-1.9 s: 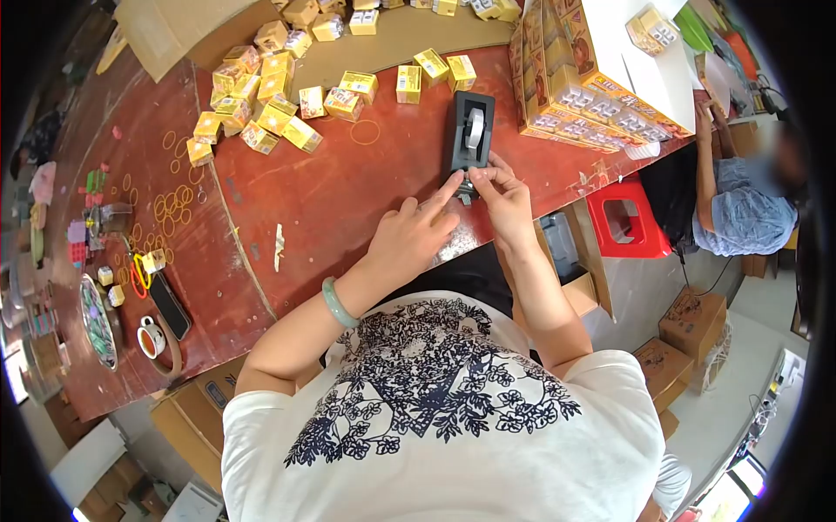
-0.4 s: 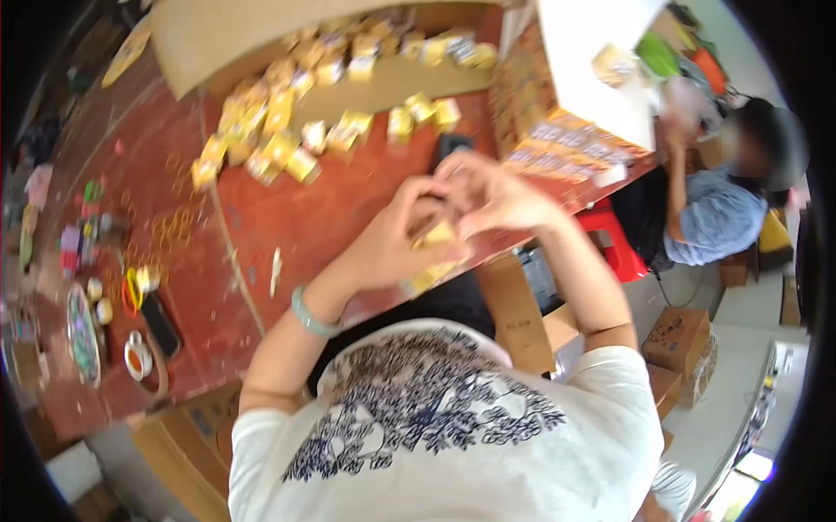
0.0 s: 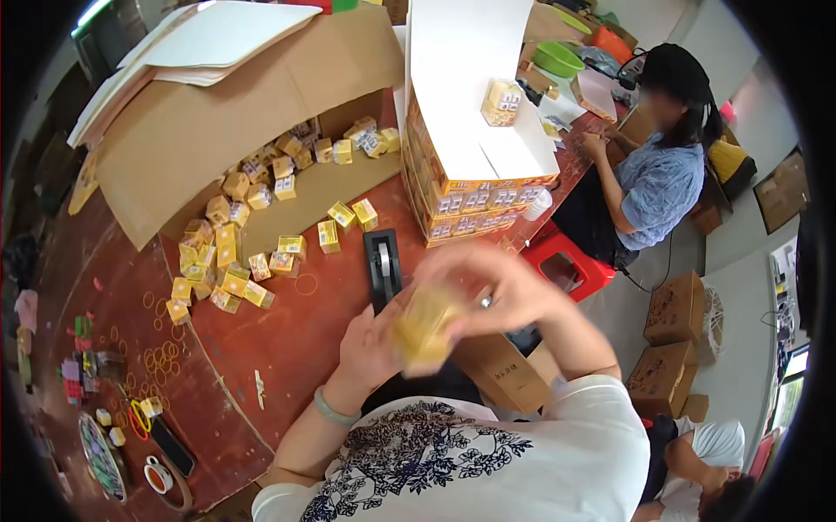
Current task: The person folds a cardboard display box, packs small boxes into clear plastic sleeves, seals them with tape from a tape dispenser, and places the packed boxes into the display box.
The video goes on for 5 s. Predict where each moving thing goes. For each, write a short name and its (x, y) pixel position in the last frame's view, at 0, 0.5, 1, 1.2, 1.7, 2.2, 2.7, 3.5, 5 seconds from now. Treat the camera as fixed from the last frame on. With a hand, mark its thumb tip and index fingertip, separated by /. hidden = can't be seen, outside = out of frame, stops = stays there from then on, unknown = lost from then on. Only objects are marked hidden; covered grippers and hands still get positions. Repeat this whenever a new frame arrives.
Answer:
clear sleeve packed with yellow boxes: (425, 329) (507, 109) hidden hidden hidden hidden hidden hidden hidden
stack of flat clear plastic sleeves: hidden hidden hidden hidden (487, 344) (475, 350) (470, 351) (539, 301) (259, 473)
left hand: (396, 318)/(420, 299) (374, 326)/(386, 320) (453, 352)/(453, 344) (471, 336)/(476, 324) (463, 312)/(478, 297) (455, 318)/(471, 305) (450, 319)/(465, 308) (474, 311)/(483, 293) (263, 498)/(246, 463)
right hand: (448, 332)/(426, 276) (499, 110)/(529, 84) (571, 151)/(575, 105) (574, 283)/(565, 278) (483, 351)/(484, 355) (484, 356)/(487, 351) (472, 363)/(482, 346) (547, 313)/(551, 297) (266, 417)/(264, 414)

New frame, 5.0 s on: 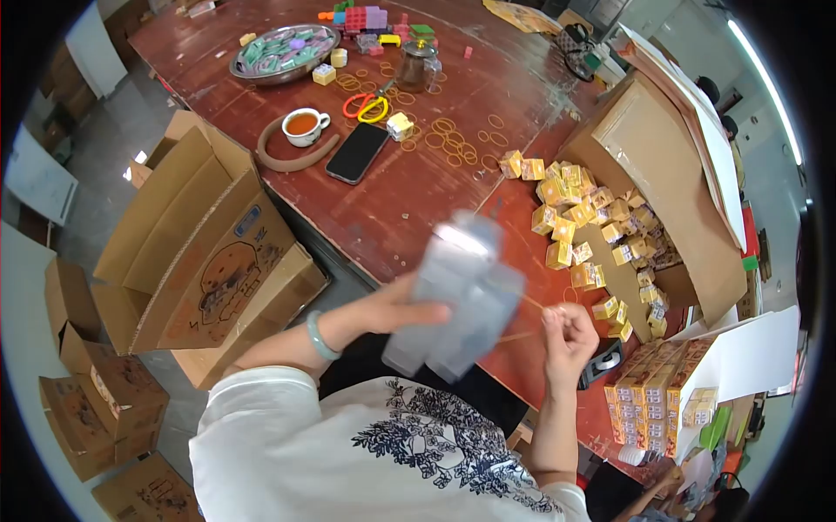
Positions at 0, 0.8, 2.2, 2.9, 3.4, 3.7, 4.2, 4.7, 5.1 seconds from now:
stack of flat clear plastic sleeves: (453, 300) (388, 281) (495, 301) (458, 257) (460, 254) (467, 254) (473, 261) stops
yellow rubber band: (529, 313) (442, 220) hidden hidden hidden hidden hidden hidden hidden
clear plastic sleeve: hidden hidden hidden hidden hidden (505, 275) (524, 232) (481, 201) (543, 233)
small yellow box: (533, 168) (533, 168) (533, 168) (533, 168) (533, 168) (533, 168) (533, 168) (529, 170) (551, 316)
left hand: (443, 315)/(465, 284) (379, 310)/(382, 257) (513, 326)/(501, 283) (498, 288)/(480, 220) (507, 326)/(510, 266) (519, 326)/(514, 263) (530, 259)/(523, 231) (495, 232)/(494, 210) (548, 263)/(546, 231)
right hand: (547, 313)/(551, 310) (456, 198)/(456, 196) (519, 338)/(533, 317) (496, 329)/(506, 317) (512, 298)/(524, 290) (505, 296)/(514, 297) (593, 224)/(597, 215) (527, 179)/(539, 149) (555, 331)/(580, 308)

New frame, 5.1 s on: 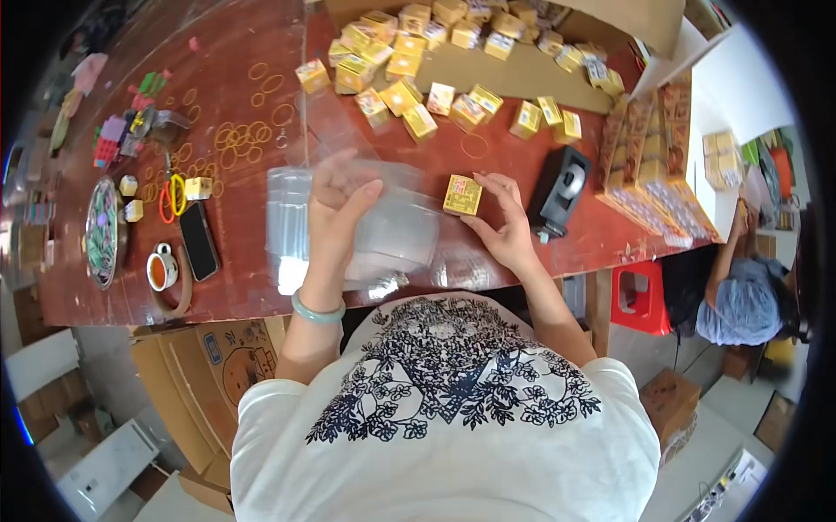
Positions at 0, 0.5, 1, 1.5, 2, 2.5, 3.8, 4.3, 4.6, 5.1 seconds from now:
clear plastic sleeve: (346, 167) (401, 194) (430, 204) (459, 205) (461, 209) (473, 206) (511, 224) (536, 236) (538, 231) (516, 209)
small yellow box: (462, 196) (468, 195) (451, 174) (458, 199) (457, 204) (467, 202) (512, 217) (530, 231) (530, 226) (501, 177)
left hand: (377, 193)/(352, 154) (428, 207)/(384, 169) (453, 216)/(413, 171) (472, 226)/(448, 167) (475, 225)/(446, 155) (493, 222)/(464, 161) (522, 240)/(531, 234) (540, 259)/(544, 227) (540, 265)/(540, 217) (533, 210)/(525, 148)
right hand: (474, 216)/(477, 175) (469, 207)/(473, 177) (470, 200)/(461, 169) (473, 188)/(462, 165) (473, 194)/(461, 178) (480, 195)/(470, 182) (569, 199)/(562, 199) (581, 234)/(583, 221) (563, 231)/(566, 174) (574, 217)/(544, 174)

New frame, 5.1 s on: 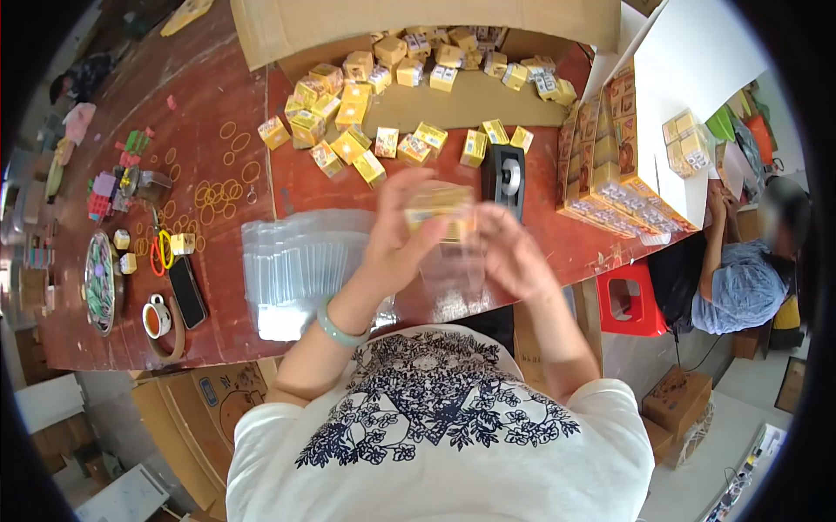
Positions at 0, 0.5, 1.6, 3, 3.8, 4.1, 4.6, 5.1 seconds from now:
clear plastic sleeve: (447, 241) (415, 281) (388, 239) (392, 233) (401, 244) (407, 244) (438, 252) (465, 259)
small yellow box: (439, 211) (408, 289) (383, 250) hidden hidden hidden hidden hidden
small yellow box: hidden hidden (467, 80) (393, 227) (402, 241) (406, 243) (438, 249) (467, 254)
left hand: (462, 240)/(446, 181) (436, 292)/(422, 261) (411, 259)/(382, 220) (425, 243)/(379, 206) (436, 251)/(378, 207) (440, 251)/(386, 204) (479, 265)/(483, 252) (484, 260)/(487, 252)
right hand: (508, 240)/(478, 201) (419, 253)/(426, 264) (471, 92)/(460, 61) (400, 222)/(400, 189) (410, 242)/(396, 218) (409, 247)/(398, 232) (539, 217)/(539, 221) (506, 244)/(505, 245)

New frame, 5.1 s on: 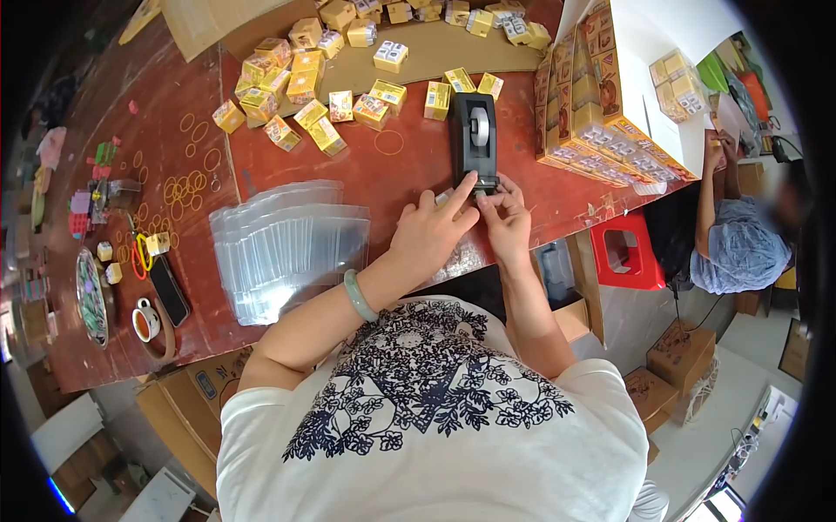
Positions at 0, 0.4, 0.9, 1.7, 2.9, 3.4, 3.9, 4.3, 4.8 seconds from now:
clear plastic sleeve: (439, 213) (455, 219) (459, 218) (477, 288) (691, 134) (691, 127) stops
small yellow box: hidden (433, 258) (431, 246) (475, 339) hidden hidden hidden hidden hidden
small yellow box: (429, 216) (455, 218) (458, 214) (510, 299) hidden hidden hidden hidden hidden
left hand: (456, 220)/(458, 211) (467, 247)/(462, 203) (471, 235)/(470, 181) (469, 270)/(542, 237) unknown
right hand: (481, 201)/(480, 201) (498, 212)/(490, 178) (473, 197)/(455, 153) (517, 338)/(486, 254) (707, 112)/(740, 63) unknown

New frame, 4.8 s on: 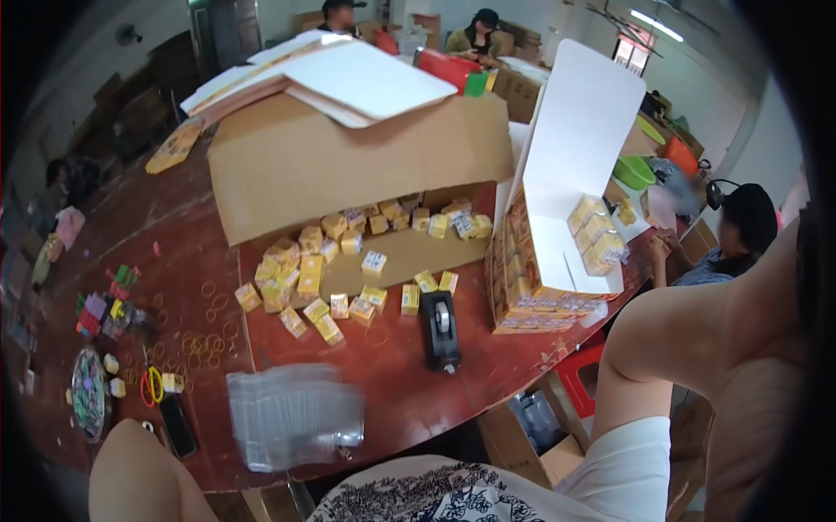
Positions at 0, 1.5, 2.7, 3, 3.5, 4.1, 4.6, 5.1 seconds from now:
clear plastic sleeve: hidden (324, 393) (326, 398) (304, 384) (305, 390) (342, 388) (347, 383) (352, 382)
small yellow box: (375, 296) (375, 296) (376, 369) (382, 376) (380, 382) (382, 354) (345, 376) (353, 380)
right hand: (751, 301)/(776, 276) (322, 401)/(331, 397) (391, 384)/(378, 365) (405, 385)/(395, 360) (380, 397)/(377, 372) (372, 386)/(372, 358) (360, 390)/(344, 373) (358, 382)/(347, 361)

